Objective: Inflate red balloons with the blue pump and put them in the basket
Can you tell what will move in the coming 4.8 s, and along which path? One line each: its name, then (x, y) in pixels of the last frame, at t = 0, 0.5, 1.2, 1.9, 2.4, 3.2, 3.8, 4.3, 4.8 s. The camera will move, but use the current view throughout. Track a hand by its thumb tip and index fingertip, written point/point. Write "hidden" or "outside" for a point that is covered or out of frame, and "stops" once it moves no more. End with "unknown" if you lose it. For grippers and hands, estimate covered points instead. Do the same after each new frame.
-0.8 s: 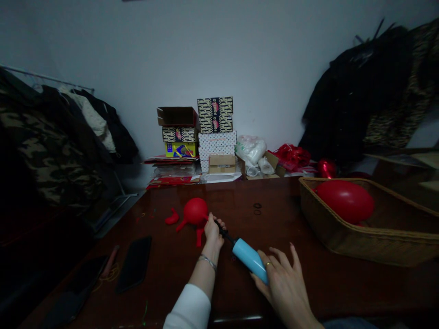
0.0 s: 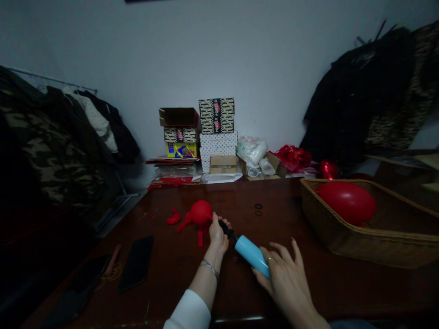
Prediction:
blue balloon pump: (250, 253) (240, 249) (258, 265) (243, 244) (256, 263) (243, 243) (246, 255) (261, 267) (247, 250)
small red balloon: (201, 213) (201, 213) (196, 206) (206, 207) (196, 204) (207, 206) (198, 208) (195, 206) (200, 208)
left hand: (214, 211)/(221, 219) (214, 211)/(219, 220) (210, 206)/(212, 213) (221, 210)/(223, 217) (210, 207)/(211, 212) (221, 210)/(223, 216) (213, 210)/(215, 216) (208, 208)/(210, 213) (215, 208)/(218, 215)
right hand: (257, 267)/(259, 250) (248, 261)/(251, 245) (266, 283)/(267, 262) (249, 255)/(253, 241) (262, 279)/(266, 260) (250, 256)/(254, 239) (255, 269)/(257, 250) (271, 287)/(271, 263) (254, 263)/(256, 247)

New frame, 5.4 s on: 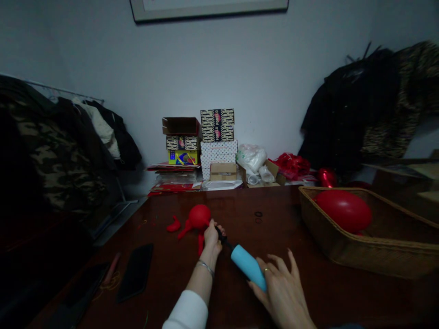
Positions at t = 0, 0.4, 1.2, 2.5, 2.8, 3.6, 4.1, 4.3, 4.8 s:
blue balloon pump: (246, 264) (259, 275) (242, 255) (250, 263) (242, 252) (257, 273) (260, 272) (252, 260) (246, 254)
small red balloon: (200, 217) (196, 214) (203, 217) (197, 215) (205, 214) (206, 210) (205, 211) (208, 212) (208, 215)
left hand: (213, 217)/(216, 225) (209, 213)/(212, 220) (218, 218)/(222, 226) (210, 214)/(214, 221) (216, 214)/(221, 224) (217, 212)/(220, 221) (218, 211)/(220, 219) (222, 214)/(225, 223) (221, 217)/(223, 221)
right hand: (254, 279)/(255, 261) (269, 297)/(271, 273) (249, 267)/(253, 251) (256, 279)/(259, 260) (249, 263)/(252, 249) (263, 294)/(267, 273) (267, 290)/(270, 269) (261, 274)/(262, 257) (254, 267)/(257, 250)

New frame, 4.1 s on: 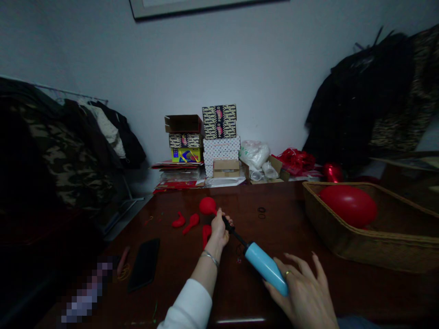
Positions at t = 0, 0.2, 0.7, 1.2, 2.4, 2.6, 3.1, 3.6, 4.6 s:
blue balloon pump: (263, 264) (255, 253) (249, 247) (257, 260) (251, 256) (260, 266) (263, 267) (246, 250) (264, 263)
left hand: (221, 207)/(224, 215) (225, 210)/(228, 218) (225, 212)/(226, 216) (215, 206)/(216, 212) (215, 209)/(217, 216) (213, 209)/(215, 215) (212, 207)/(215, 214) (219, 210)/(224, 219) (217, 208)/(221, 217)
right hand: (269, 281)/(272, 262) (263, 267)/(264, 250) (257, 260)/(260, 244) (265, 277)/(267, 258) (258, 270)/(261, 252) (269, 285)/(269, 262) (270, 285)/(272, 262) (255, 262)/(257, 246) (271, 282)/(273, 261)

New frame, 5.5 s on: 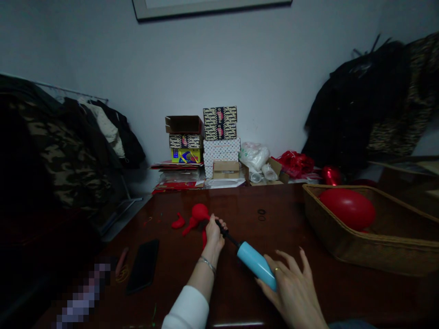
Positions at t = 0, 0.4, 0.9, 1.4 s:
blue balloon pump: (254, 262) (265, 269) (245, 250) (250, 260)
right hand: (262, 278)/(264, 257) (273, 289)/(276, 266) (253, 262)/(256, 245) (258, 275)/(260, 256)

